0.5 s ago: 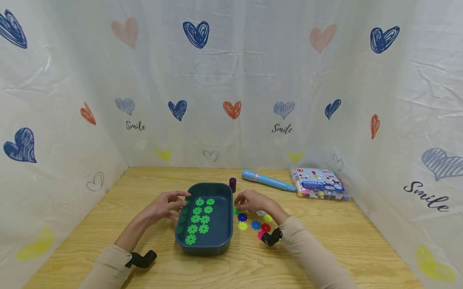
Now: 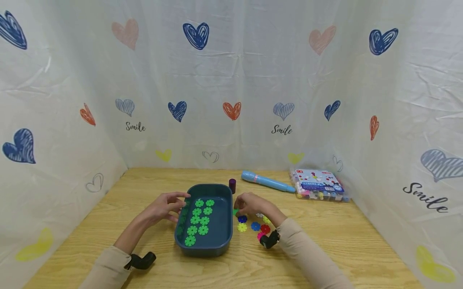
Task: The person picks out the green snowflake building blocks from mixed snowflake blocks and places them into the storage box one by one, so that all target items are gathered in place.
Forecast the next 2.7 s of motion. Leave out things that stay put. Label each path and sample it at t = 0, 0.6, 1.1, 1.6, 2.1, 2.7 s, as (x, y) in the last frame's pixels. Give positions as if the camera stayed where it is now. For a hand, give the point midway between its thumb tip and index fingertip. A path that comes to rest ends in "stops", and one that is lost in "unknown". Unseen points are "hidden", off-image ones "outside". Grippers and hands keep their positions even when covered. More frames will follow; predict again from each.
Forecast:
green snowflake block: (236, 212) (239, 210) (240, 200) (228, 200) (211, 218) (205, 236)
right hand: (233, 215) (238, 211) (239, 201) (225, 201) (207, 217) (200, 233)

